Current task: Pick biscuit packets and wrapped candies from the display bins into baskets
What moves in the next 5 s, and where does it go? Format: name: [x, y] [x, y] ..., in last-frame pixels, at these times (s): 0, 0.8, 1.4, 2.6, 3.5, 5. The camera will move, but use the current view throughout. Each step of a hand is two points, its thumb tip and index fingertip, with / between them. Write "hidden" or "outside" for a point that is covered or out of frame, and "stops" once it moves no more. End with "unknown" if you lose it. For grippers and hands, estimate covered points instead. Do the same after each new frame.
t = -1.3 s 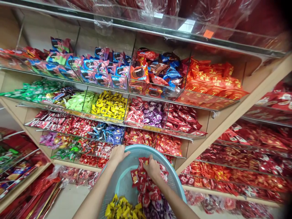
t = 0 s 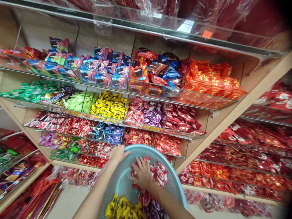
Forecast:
handful of red candy packets: hidden [138, 139] [137, 139] [143, 167] [142, 169] [140, 173]
right hand: [131, 176]/[132, 164] [134, 142]/[135, 138] [133, 142]/[135, 140] [142, 166]/[140, 165] [141, 170]/[137, 166] [135, 178]/[134, 163]

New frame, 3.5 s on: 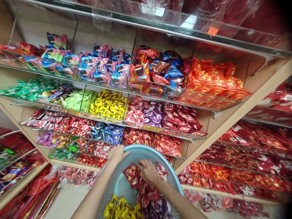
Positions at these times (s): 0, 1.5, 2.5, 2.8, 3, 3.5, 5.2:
right hand: [140, 171]/[137, 167] [135, 179]/[133, 163] [139, 163]/[142, 160] [144, 162]/[146, 162] [143, 162]/[146, 162] [131, 173]/[133, 166] unknown

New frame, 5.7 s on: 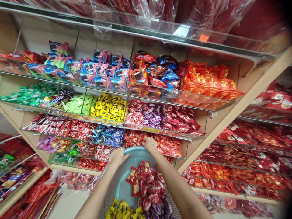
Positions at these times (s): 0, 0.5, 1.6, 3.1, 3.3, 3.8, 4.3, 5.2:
light blue plastic basket: [139, 193] [139, 193] [138, 188] [142, 191] [141, 188] [138, 188] [139, 189] [140, 189]
handful of red candy packets: [147, 140] [147, 140] [146, 138] [137, 179] [136, 180] hidden hidden hidden
right hand: [143, 143]/[146, 142] [143, 143]/[147, 139] [140, 141]/[142, 132] [134, 185]/[135, 170] [130, 190]/[133, 176] [141, 147]/[145, 145] [142, 146]/[147, 136] [149, 138]/[149, 136]

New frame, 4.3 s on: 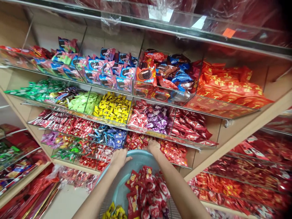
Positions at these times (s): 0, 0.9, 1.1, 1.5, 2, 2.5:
light blue plastic basket: [139, 197] [140, 198] [140, 198] [141, 202] [141, 204] [141, 205]
handful of red candy packets: [151, 143] [155, 143] [155, 143] [156, 148] [144, 179] [144, 183]
right hand: [144, 150]/[151, 140] [153, 142]/[152, 140] [153, 142]/[154, 138] [160, 147]/[163, 142] [142, 184]/[140, 173] [144, 187]/[142, 179]

